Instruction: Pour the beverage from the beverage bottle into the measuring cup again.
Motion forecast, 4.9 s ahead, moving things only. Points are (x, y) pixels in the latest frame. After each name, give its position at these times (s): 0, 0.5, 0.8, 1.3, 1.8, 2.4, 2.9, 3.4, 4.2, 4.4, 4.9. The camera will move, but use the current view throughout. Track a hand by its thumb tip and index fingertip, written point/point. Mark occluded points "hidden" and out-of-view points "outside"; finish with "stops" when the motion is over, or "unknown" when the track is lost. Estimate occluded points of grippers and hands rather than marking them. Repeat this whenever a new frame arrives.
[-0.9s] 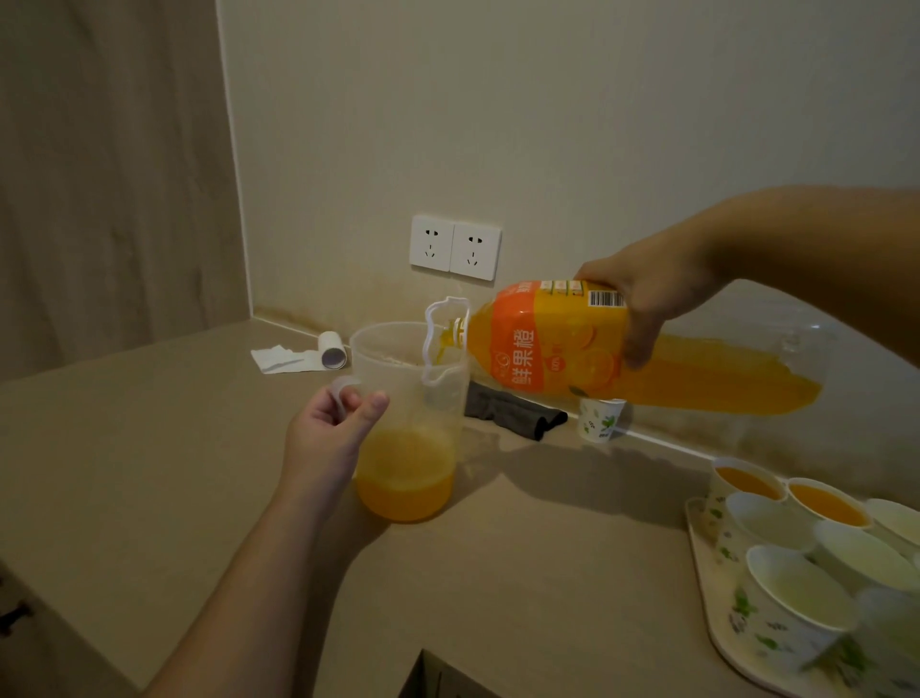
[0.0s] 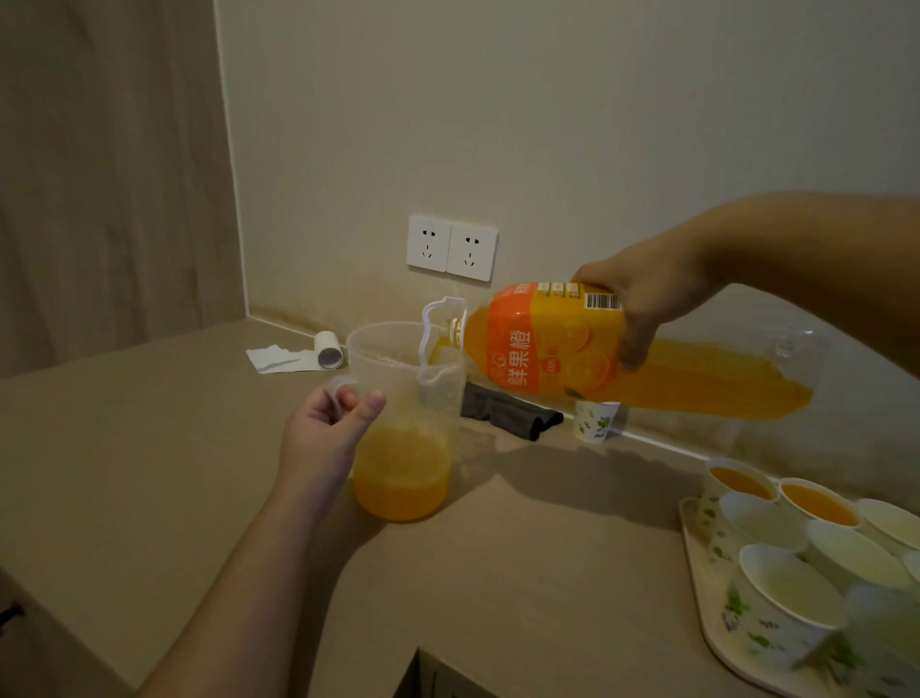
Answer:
large orange juice bottle: (624, 348) (624, 353) (624, 353) (623, 358) (621, 369) (606, 381) (560, 380) (539, 394) stops
clear plastic measuring cup: (405, 422) (405, 421) (405, 422) (405, 421) (405, 420) (406, 420) (405, 420) (408, 420) (428, 433) (436, 438) (436, 446)
left hand: (379, 397)/(360, 411) (380, 397)/(360, 411) (380, 397)/(359, 413) (380, 396)/(358, 412) (383, 393)/(360, 411) (381, 394)/(361, 412) (380, 395)/(360, 411) (383, 395)/(363, 415) (438, 436)/(417, 452) (469, 455)/(451, 428) (382, 368)/(379, 377)
right hand: (618, 368)/(569, 309) (616, 374)/(568, 314) (616, 373)/(568, 313) (616, 377)/(569, 317) (612, 389)/(566, 320) (591, 399)/(562, 324) (544, 400)/(564, 337) (524, 411)/(561, 357) (552, 391)/(568, 384) (497, 418)/(501, 421) (481, 405)/(468, 433)

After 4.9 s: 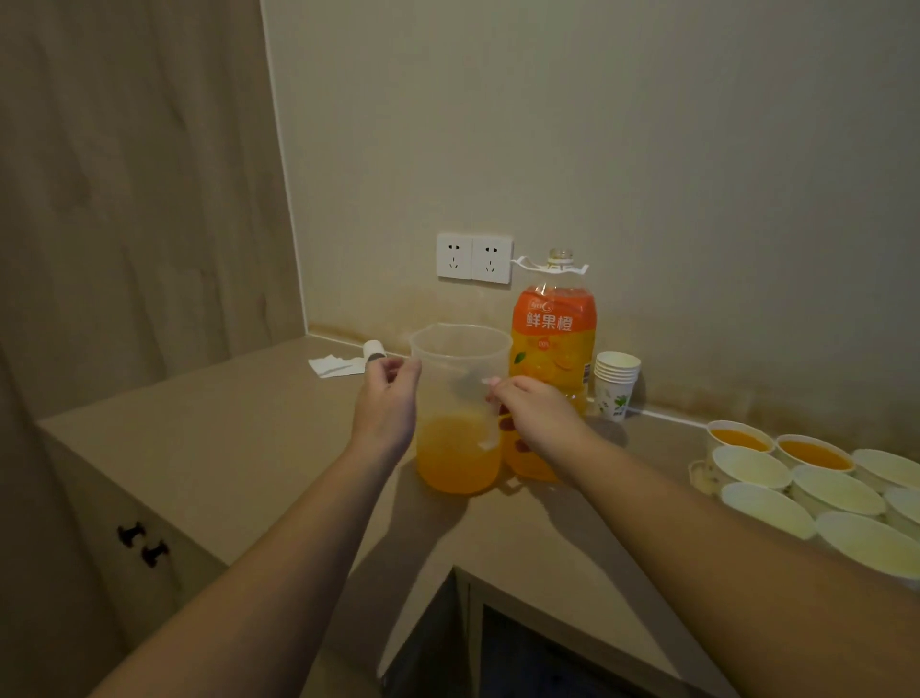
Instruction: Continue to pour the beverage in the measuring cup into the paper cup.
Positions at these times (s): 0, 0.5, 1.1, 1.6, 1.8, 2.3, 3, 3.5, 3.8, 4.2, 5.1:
clear plastic measuring cup: (460, 409) (458, 420) (734, 357) outside outside outside outside outside outside outside outside
left hand: (415, 350)/(413, 359) (403, 347)/(421, 352) (666, 255)/(656, 236) outside outside outside outside outside outside outside outside
right hand: (492, 373)/(485, 398) (500, 389)/(506, 407) (845, 243)/(914, 278) outside outside outside outside outside outside outside outside

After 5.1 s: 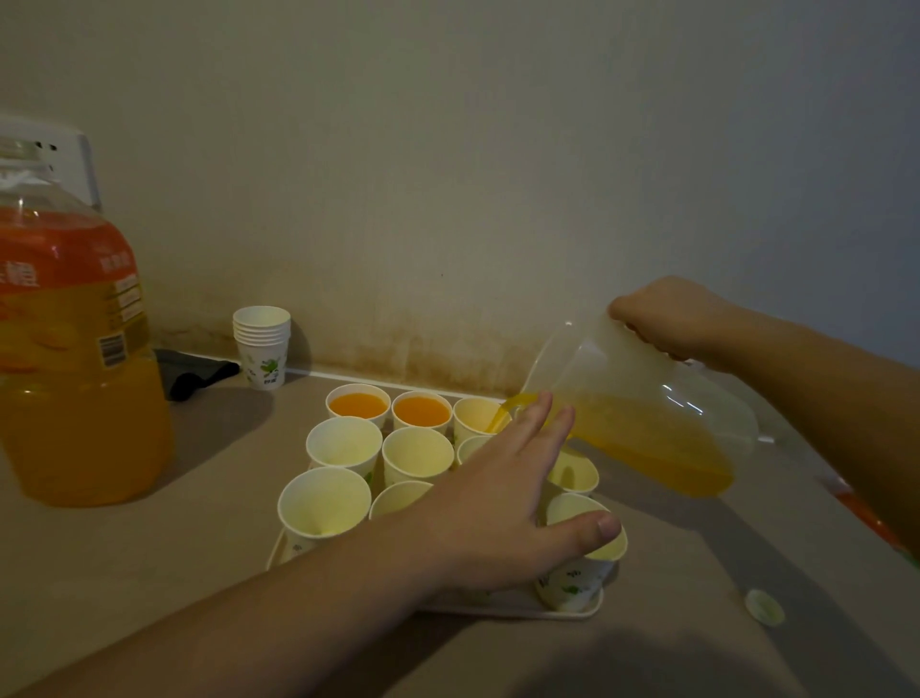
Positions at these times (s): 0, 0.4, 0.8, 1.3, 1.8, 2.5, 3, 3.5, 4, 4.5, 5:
clear plastic measuring cup: (635, 404) (637, 402) (636, 402) (637, 402) (633, 400) (631, 398) (672, 440) (686, 432) (694, 424) stops
left hand: (618, 518)/(577, 394) (618, 514)/(577, 393) (617, 510)/(578, 391) (616, 511)/(577, 391) (613, 511)/(576, 392) (634, 484)/(588, 364) (703, 519)/(652, 388) (716, 534)/(657, 403) (707, 539)/(649, 408) (692, 531)/(634, 407) (696, 538)/(637, 410)
right hand: (617, 313)/(636, 332) (616, 313)/(636, 329) (618, 312)/(637, 329) (616, 312)/(635, 331) (611, 311)/(633, 326) (639, 306)/(656, 318) (700, 348)/(713, 372) (703, 337)/(698, 358) (699, 320)/(708, 349) (678, 328)/(705, 349) (673, 327)/(699, 343)

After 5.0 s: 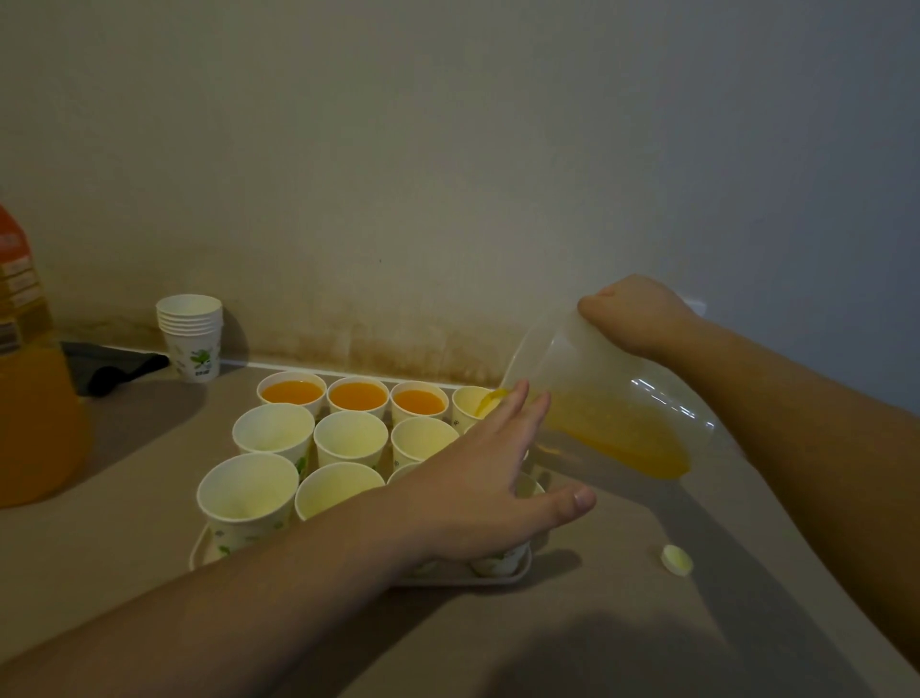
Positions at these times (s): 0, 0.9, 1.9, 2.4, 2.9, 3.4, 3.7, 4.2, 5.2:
clear plastic measuring cup: (607, 391) (610, 394) (615, 389) (616, 390) (614, 389) (613, 389) (614, 389) (612, 388) (546, 362)
left hand: (595, 494)/(554, 383) (597, 495)/(554, 383) (603, 497)/(559, 383) (600, 499)/(557, 385) (599, 496)/(556, 383) (598, 495)/(555, 382) (600, 495)/(554, 383) (599, 499)/(554, 382) (534, 494)/(493, 327)
right hand: (592, 306)/(613, 320) (593, 306)/(613, 329) (597, 296)/(606, 322) (593, 302)/(614, 325) (590, 301)/(613, 325) (592, 299)/(612, 322) (593, 298)/(610, 325) (590, 300)/(613, 322) (556, 244)/(569, 270)

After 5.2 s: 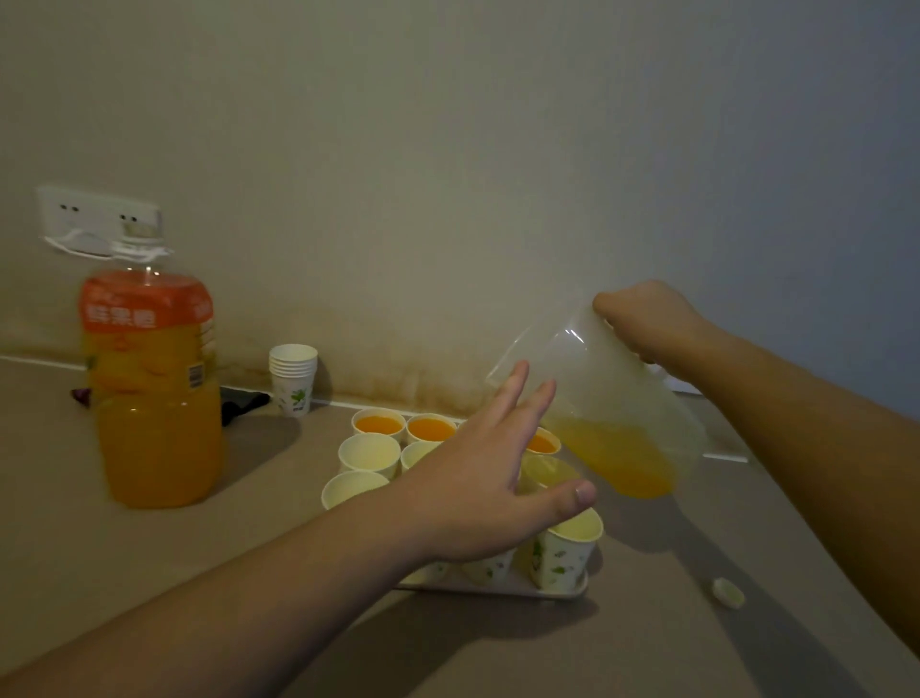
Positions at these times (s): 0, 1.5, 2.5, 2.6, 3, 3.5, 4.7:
clear plastic measuring cup: (598, 400) (500, 415) (498, 415) (498, 416) (499, 414) stops
left hand: (598, 488)/(560, 370) (449, 541)/(405, 405) (446, 549)/(403, 412) (447, 552)/(404, 414) (447, 550)/(404, 414) (448, 552)/(407, 414) (447, 559)/(407, 420)
right hand: (604, 305)/(615, 326) (469, 318)/(489, 341) (462, 319)/(484, 341) (461, 319)/(483, 343) (459, 318)/(483, 343) (457, 318)/(479, 342) (447, 315)/(472, 342)

